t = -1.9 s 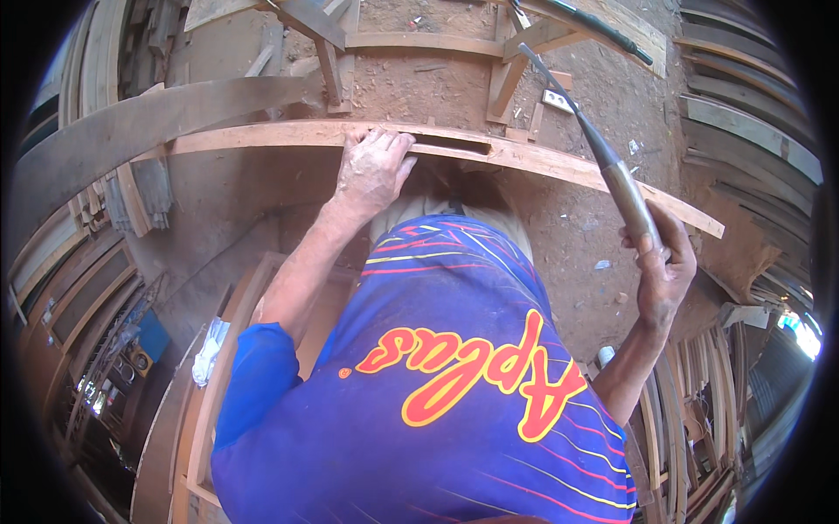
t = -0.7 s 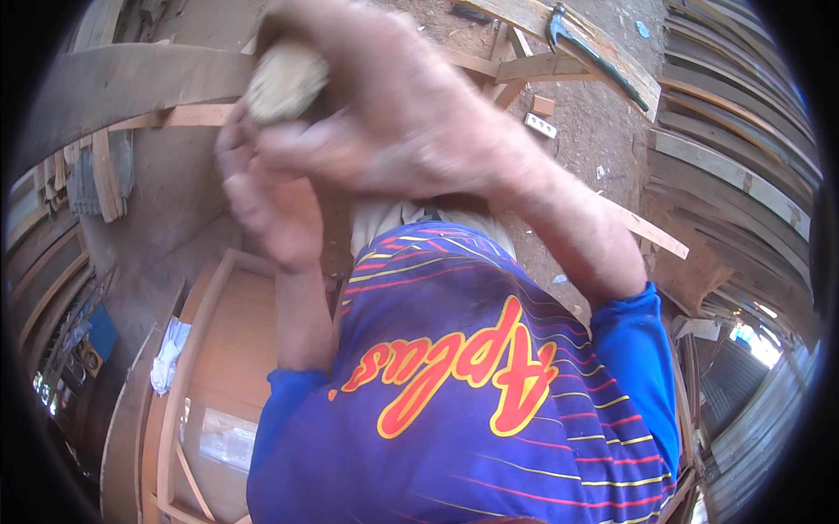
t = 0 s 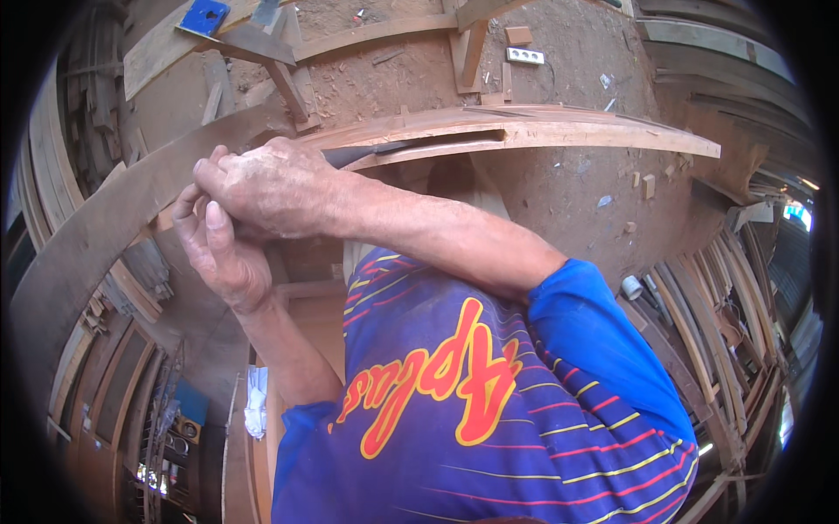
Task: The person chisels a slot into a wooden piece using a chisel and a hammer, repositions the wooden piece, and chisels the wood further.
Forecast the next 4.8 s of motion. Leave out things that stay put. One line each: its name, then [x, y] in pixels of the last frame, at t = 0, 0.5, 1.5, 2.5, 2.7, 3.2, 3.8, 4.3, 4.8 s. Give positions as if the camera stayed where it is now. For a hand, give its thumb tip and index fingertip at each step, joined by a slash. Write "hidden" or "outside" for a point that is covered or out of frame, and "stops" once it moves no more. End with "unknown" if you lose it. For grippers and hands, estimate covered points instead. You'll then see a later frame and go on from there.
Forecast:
long chisel with a round wooden handle: [321, 160] [340, 172] [320, 177] [357, 169] [327, 181] [375, 170] [370, 167] [365, 188] [338, 210]
left hand: [212, 208]/[200, 174] [252, 205]/[243, 172] [213, 223]/[218, 198] [266, 200]/[268, 179] [254, 216]/[255, 193] [295, 201]/[291, 178] [283, 192]/[290, 174] [246, 274]/[245, 251] [215, 336]/[208, 292]
right hand: [231, 204]/[226, 183] [304, 200]/[286, 168] [273, 218]/[245, 191] [313, 198]/[283, 169] [302, 211]/[270, 177] [332, 198]/[306, 169] [331, 184]/[308, 165] [294, 230]/[282, 216] [264, 269]/[252, 252]

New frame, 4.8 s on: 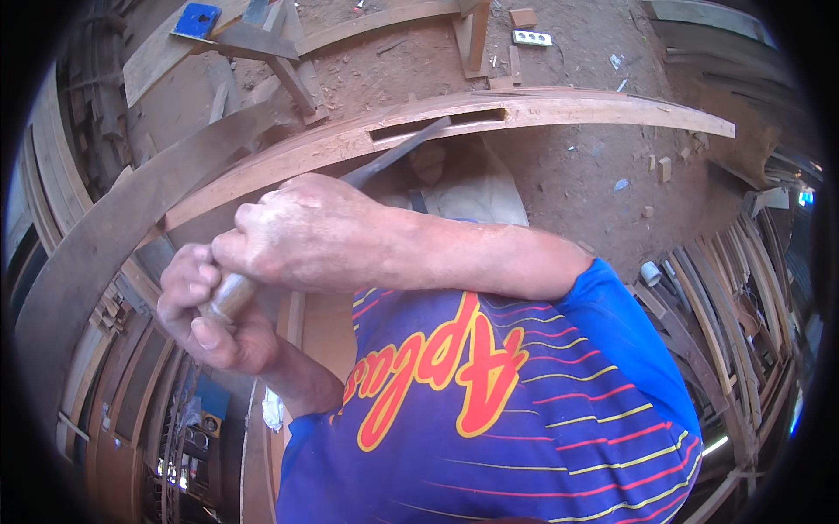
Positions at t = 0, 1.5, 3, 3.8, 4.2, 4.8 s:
long chisel with a round wooden handle: [328, 196] [537, 123] [324, 155] [377, 145] [376, 158] [325, 178]
left hand: [209, 324]/[201, 281] [228, 273]/[228, 183] [238, 168]/[247, 170] [282, 150]/[295, 153] [236, 174]/[256, 174] [219, 223]/[232, 225]
right hand: [259, 258]/[246, 242] [560, 133]/[553, 111] [287, 186]/[274, 165] [340, 169]/[328, 147] [310, 177]/[298, 161] [286, 223]/[267, 202]

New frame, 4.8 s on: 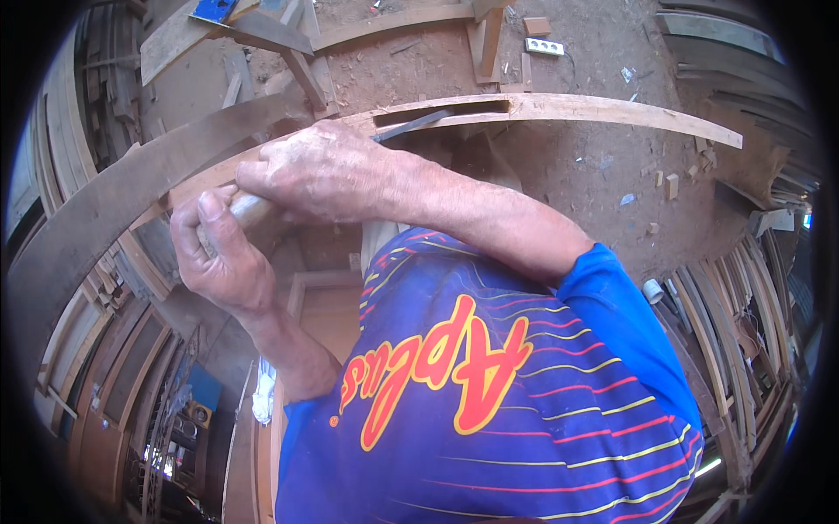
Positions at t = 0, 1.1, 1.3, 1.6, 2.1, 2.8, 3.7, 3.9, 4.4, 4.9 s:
long chisel with a round wooden handle: [328, 157] [378, 154] [550, 65] [619, 116] [617, 126] [617, 108] [619, 32] outside outside outside
left hand: [215, 192]/[229, 196] [221, 209]/[211, 158] [414, 115]/[402, 88] [458, 107]/[461, 90] [468, 114]/[465, 99] [459, 92]/[495, 99] [479, 70]/[511, 90] [512, 75]/[539, 92] [318, 196]/[338, 178] [259, 38]/[253, 34]
right hand: [285, 202]/[268, 178] [357, 168]/[348, 134] [534, 87]/[545, 68] [600, 117]/[612, 112] [604, 127]/[612, 115] [605, 113]/[606, 97] [613, 50]/[606, 23] outside outside outside

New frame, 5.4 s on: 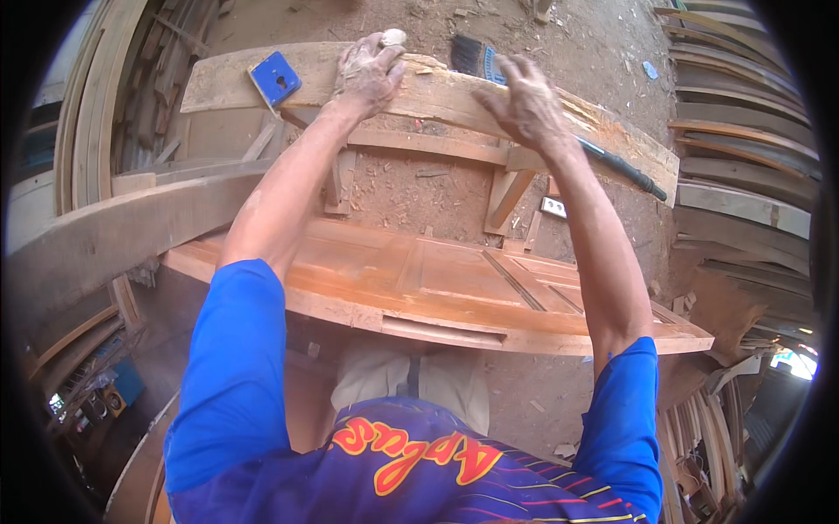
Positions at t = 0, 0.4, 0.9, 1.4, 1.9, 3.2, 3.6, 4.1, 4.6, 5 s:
wide-bladed scraper with a wooden handle: [383, 46] [387, 48] [372, 55] [350, 49] [407, 325] [451, 352] [468, 346] [464, 345] [465, 337] [455, 345]
claw hammer with a dark handle: [606, 157] [606, 157] [606, 157] [602, 151] [652, 306] [513, 416] [459, 443] [461, 450] [468, 424] [456, 434]
left hand: [403, 67]/[398, 47] [400, 66]/[395, 41] [392, 56]/[380, 35] [365, 30]/[350, 38] [388, 300]/[403, 273] [436, 366]/[462, 374] [442, 374]/[470, 373] [436, 379]/[467, 375] [440, 372]/[468, 362] [432, 374]/[457, 361]
right hand: [476, 93]/[497, 54] [402, 49]/[402, 37] [450, 44]/[452, 33] [609, 162]/[606, 148] [630, 345]/[632, 335] [495, 442]/[506, 432] [459, 458]/[478, 450] [469, 457]/[491, 448] [472, 445]/[490, 435] [464, 447]/[482, 436]

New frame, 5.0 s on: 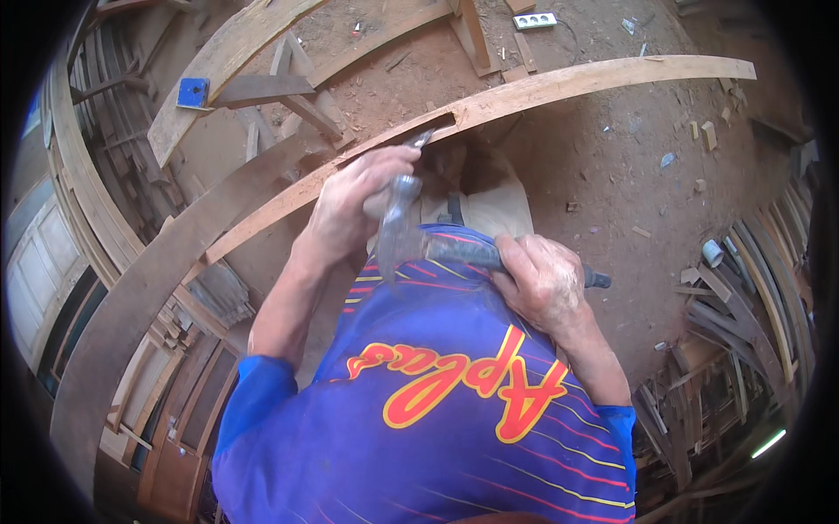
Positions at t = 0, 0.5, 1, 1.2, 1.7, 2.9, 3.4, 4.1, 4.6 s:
wide-bladed scraper with a wooden handle: [406, 155] [401, 162] [391, 159] [376, 173] [389, 167] [417, 150] [386, 162] [416, 157] [423, 148]
claw hammer with a dark handle: [469, 252] [476, 231] [468, 224] [462, 237] [470, 220] [470, 257] [591, 172] [580, 166] [488, 251]
left hand: [401, 194]/[409, 165] [410, 178]/[424, 159] [402, 160]/[416, 139] [391, 185]/[399, 156] [410, 181]/[413, 149] [420, 167]/[431, 132] [389, 181]/[386, 163] [420, 159]/[426, 138] [425, 158]/[441, 133]
right hand: [498, 269]/[502, 243] [501, 263]/[506, 235] [492, 248]/[500, 219] [491, 258]/[494, 227] [497, 255]/[497, 227] [502, 253]/[510, 229] [568, 221]/[576, 209] [570, 213]/[580, 200] [519, 266]/[521, 234]

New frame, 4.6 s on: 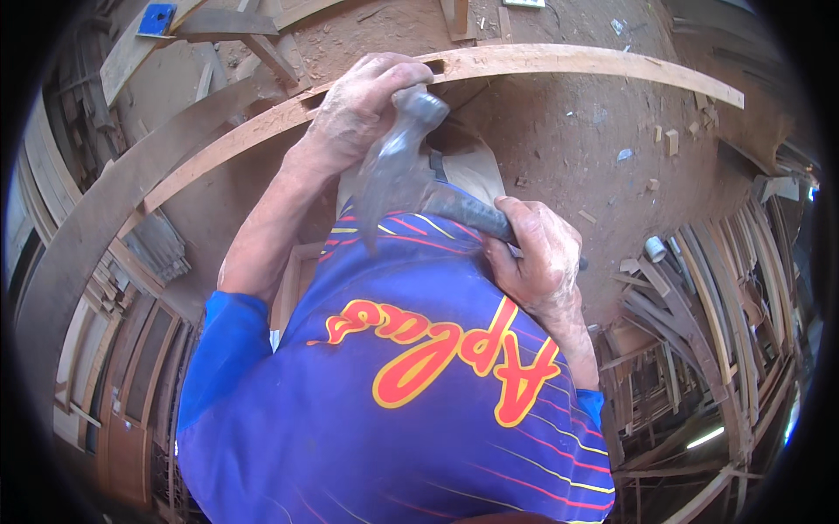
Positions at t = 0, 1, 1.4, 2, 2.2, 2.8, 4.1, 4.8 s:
wide-bladed scraper with a wooden handle: [404, 92] [314, 66] [250, 81] [395, 123] [413, 118] [413, 112] [338, 57] [391, 100]
claw hammer with a dark handle: [461, 210] [581, 126] [546, 118] [545, 142] [532, 168] [499, 227] [553, 144] [493, 164]
left hand: [402, 104]/[428, 79] [314, 72]/[318, 64] [252, 78]/[256, 62] [395, 157]/[413, 136] [402, 135]/[428, 119] [405, 129]/[429, 111] [368, 68]/[365, 59] [389, 103]/[405, 81]
right hand: [491, 230]/[502, 196] [561, 141]/[560, 146] [537, 149]/[547, 140] [531, 181]/[544, 165] [518, 210]/[536, 189] [497, 222]/[505, 210] [529, 174]/[540, 174] [496, 202]/[511, 187]

